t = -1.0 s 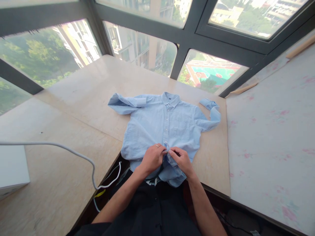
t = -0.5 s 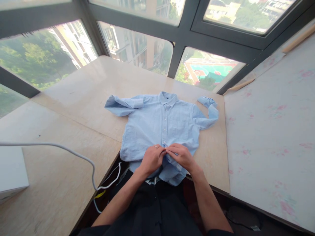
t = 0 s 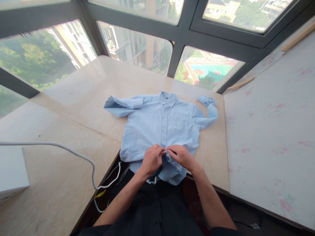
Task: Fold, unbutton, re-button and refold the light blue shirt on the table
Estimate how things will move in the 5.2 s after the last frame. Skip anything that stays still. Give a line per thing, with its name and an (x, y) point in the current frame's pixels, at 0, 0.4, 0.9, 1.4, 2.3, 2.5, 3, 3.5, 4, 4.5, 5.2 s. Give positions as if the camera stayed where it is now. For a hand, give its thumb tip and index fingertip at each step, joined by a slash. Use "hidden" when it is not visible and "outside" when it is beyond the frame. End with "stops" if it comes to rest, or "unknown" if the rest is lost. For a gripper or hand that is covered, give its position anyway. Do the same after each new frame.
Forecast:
left hand: (163, 151)/(165, 153) (163, 151)/(166, 153) (160, 150)/(165, 151) (160, 151)/(164, 152) (152, 146)/(154, 149) (157, 147)/(158, 149) (161, 149)/(159, 153) (165, 145)/(167, 143) stops
right hand: (168, 151)/(164, 152) (168, 149)/(164, 151) (165, 152)/(164, 149) (165, 152)/(163, 151) (181, 152)/(176, 147) (174, 144)/(171, 140) (166, 143)/(165, 145) (170, 145)/(169, 147) (167, 145)/(166, 146) (168, 147)/(170, 153) (169, 146)/(167, 148)

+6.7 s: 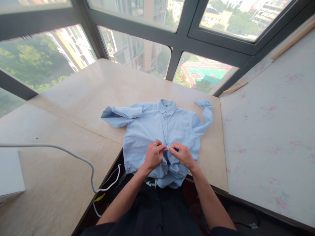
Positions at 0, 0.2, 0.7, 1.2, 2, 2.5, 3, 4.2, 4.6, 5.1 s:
light blue button-up shirt: (164, 139) (164, 139) (164, 139) (164, 139) (163, 140) (164, 140) (164, 141) (164, 142) (164, 143) (165, 146)
left hand: (165, 148)/(167, 149) (164, 147)/(168, 148) (164, 148)/(168, 147) (162, 146)/(166, 146) (161, 146)/(162, 145) (165, 147)/(163, 138) (165, 146)/(165, 147) (165, 147)/(164, 148) (164, 147)/(166, 148) (163, 145)/(167, 145)
right hand: (170, 148)/(169, 151) (170, 148)/(169, 151) (168, 146)/(167, 148) (171, 146)/(170, 147) (165, 143)/(163, 141) (167, 143)/(165, 144) (169, 144)/(168, 145) (168, 145)/(165, 146) (167, 147)/(166, 149) (165, 149)/(166, 153)

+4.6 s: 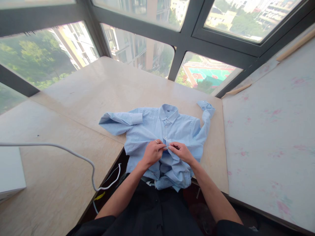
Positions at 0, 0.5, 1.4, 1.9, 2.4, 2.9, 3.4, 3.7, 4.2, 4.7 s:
light blue button-up shirt: (165, 143) (166, 146) (164, 146) (166, 147) (165, 148) (166, 150) stops
left hand: (165, 148)/(167, 148) (165, 145)/(169, 146) (161, 146)/(162, 142) (165, 144)/(166, 144) (165, 144)/(167, 146) (166, 147)/(167, 147) (166, 147)/(168, 142) (166, 147)/(168, 144) stops
right hand: (169, 147)/(168, 149) (166, 149)/(167, 153) (166, 145)/(163, 144) (170, 143)/(167, 145) (169, 143)/(169, 147) (171, 146)/(171, 151) (170, 145)/(168, 149) (169, 146)/(167, 148) (169, 145)/(165, 143) (169, 145)/(167, 147)

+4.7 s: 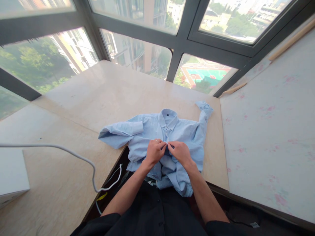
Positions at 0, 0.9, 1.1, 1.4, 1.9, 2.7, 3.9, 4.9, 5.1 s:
left hand: (165, 145)/(167, 146) (166, 145)/(168, 145) (166, 145)/(168, 145) (167, 144)/(169, 144) (166, 144)/(167, 145) (157, 139)/(158, 143) (164, 142)/(163, 138) (165, 139)/(166, 141) (167, 139)/(168, 140)
right hand: (169, 144)/(167, 146) (170, 144)/(167, 146) (170, 144)/(167, 145) (170, 143)/(168, 144) (169, 143)/(168, 145) (177, 146)/(176, 148) (166, 139)/(164, 141) (168, 139)/(167, 141) (170, 138)/(168, 138)

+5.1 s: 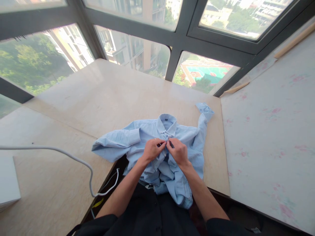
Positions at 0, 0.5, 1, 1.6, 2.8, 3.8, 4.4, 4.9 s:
left hand: (165, 144)/(167, 144) (166, 143)/(168, 144) (166, 143)/(168, 144) (165, 145)/(167, 146) (165, 147)/(166, 151) (161, 152)/(161, 156) (161, 156)/(161, 160) (168, 146)/(168, 141)

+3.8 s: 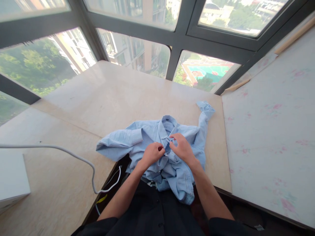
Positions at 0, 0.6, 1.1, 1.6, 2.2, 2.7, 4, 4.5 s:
left hand: (162, 149)/(162, 153) (162, 153)/(163, 157) (169, 143)/(169, 138) (168, 142)/(170, 138) (169, 144)/(171, 143) (169, 145)/(171, 142) (170, 141)/(170, 141) (170, 140)/(169, 141)
right hand: (172, 142)/(169, 138) (168, 140)/(168, 143) (170, 139)/(168, 140) (172, 139)/(170, 140) (172, 141)/(173, 144) (172, 142)/(173, 146) (172, 140)/(173, 142) (174, 140)/(173, 142)

